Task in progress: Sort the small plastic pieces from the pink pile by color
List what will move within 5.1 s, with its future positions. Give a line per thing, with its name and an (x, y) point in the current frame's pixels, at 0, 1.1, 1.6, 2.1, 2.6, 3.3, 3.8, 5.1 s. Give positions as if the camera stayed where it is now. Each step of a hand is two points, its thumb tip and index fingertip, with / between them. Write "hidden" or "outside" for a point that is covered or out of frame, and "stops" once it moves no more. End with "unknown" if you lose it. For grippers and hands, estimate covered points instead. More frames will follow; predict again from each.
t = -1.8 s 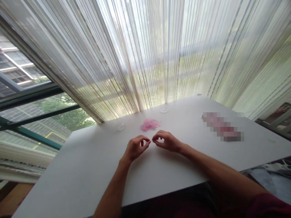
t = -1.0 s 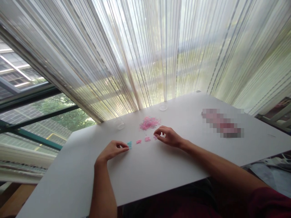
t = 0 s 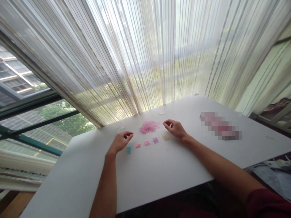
small pink plastic piece: hidden hidden hidden (151, 143) (148, 143) (139, 147) (140, 147) hidden
left hand: (133, 135)/(133, 135) (138, 135)/(137, 136) (145, 139)/(144, 140) (150, 145)/(150, 144) (147, 145)/(147, 144) (139, 147)/(139, 146) (139, 148)/(139, 147) (139, 131)/(140, 129)
right hand: (164, 124)/(163, 126) (164, 124)/(163, 126) (160, 130)/(159, 130) (154, 144)/(153, 145) (155, 143)/(154, 143) (157, 140)/(156, 141) (157, 140)/(156, 141) (166, 123)/(166, 125)

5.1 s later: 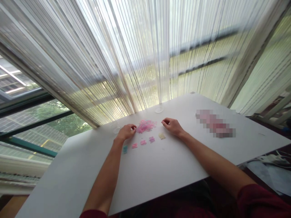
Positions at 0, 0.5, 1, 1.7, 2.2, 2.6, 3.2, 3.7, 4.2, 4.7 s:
left hand: (136, 130)/(137, 129) (136, 129)/(136, 129) (140, 128)/(139, 128) (142, 125)/(143, 125) (143, 126)/(144, 126) (143, 124)/(143, 124) (144, 125)/(144, 125) (144, 125)/(145, 125) (153, 127)/(154, 128) (145, 125)/(146, 124)
right hand: (163, 122)/(162, 124) (163, 122)/(162, 124) (163, 123)/(162, 124) (162, 123)/(161, 124) (162, 123)/(161, 124) (162, 123)/(162, 124) (162, 123)/(162, 125) (162, 122)/(162, 124) (155, 127)/(154, 127) (157, 124)/(156, 124)

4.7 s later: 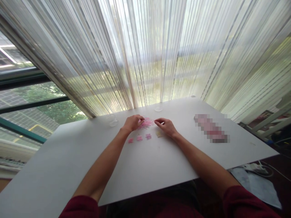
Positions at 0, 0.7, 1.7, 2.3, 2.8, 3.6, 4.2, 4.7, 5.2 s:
small pink plastic piece: hidden hidden (145, 133) (143, 139) (141, 140) (139, 140) hidden hidden hidden
left hand: (143, 121)/(144, 121) (152, 121)/(153, 121) (144, 134)/(145, 129) (142, 140)/(143, 139) (138, 142)/(139, 141) (137, 140)/(138, 140) (133, 138)/(134, 137) (137, 141)/(138, 141) (127, 142)/(128, 142)
right hand: (155, 122)/(154, 122) (156, 120)/(155, 120) (151, 131)/(150, 131) (144, 139)/(145, 140) (144, 139)/(143, 139) (151, 130)/(149, 132) (159, 120)/(158, 121) stops

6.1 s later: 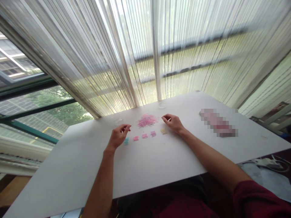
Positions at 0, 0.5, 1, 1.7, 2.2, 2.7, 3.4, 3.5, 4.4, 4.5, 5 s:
left hand: (130, 126)/(131, 127) (145, 117)/(148, 114) (146, 117)/(148, 117) (147, 114)/(147, 114) (149, 115)/(150, 116) (153, 117)/(153, 117) (146, 117)/(147, 118) (146, 117)/(147, 117) (144, 119)/(146, 117) (144, 118)/(145, 117) (143, 118)/(143, 118)

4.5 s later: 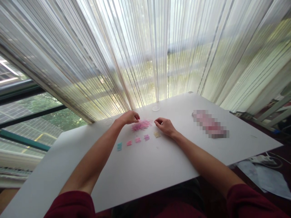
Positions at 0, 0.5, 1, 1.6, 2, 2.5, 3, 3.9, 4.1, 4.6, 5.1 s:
left hand: (138, 122)/(139, 121) (137, 122)/(137, 122) (134, 122)/(138, 121) (137, 125)/(138, 125) (136, 123)/(136, 123) (137, 122)/(138, 122) (138, 125)/(139, 125) (137, 119)/(138, 119) (141, 119)/(141, 119) (143, 145)/(143, 144) (141, 152)/(142, 150)
right hand: (155, 122)/(154, 123) (155, 122)/(154, 123) (155, 122)/(154, 124) (155, 122)/(154, 123) (155, 122)/(154, 123) (155, 122)/(154, 123) (155, 122)/(154, 124) (155, 122)/(154, 123) (155, 122)/(154, 123) (153, 125)/(152, 126) (146, 152)/(144, 150)

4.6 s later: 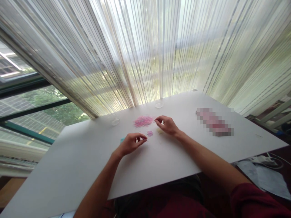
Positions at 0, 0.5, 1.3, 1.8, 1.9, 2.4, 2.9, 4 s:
small pale purple plastic piece: hidden (146, 146) (145, 147) (145, 144) (145, 144) (149, 132) hidden hidden
left hand: (146, 140)/(146, 140) (144, 147)/(145, 145) (141, 149)/(143, 149) (142, 146)/(143, 145) (141, 145)/(142, 145) (139, 142)/(140, 141) (142, 143)/(143, 142) (142, 143)/(143, 142)
right hand: (156, 121)/(155, 122) (149, 148)/(147, 145) (147, 149)/(147, 147) (147, 144)/(146, 145) (146, 144)/(146, 145) (151, 133)/(150, 132) (148, 141)/(148, 142) (147, 143)/(146, 141)

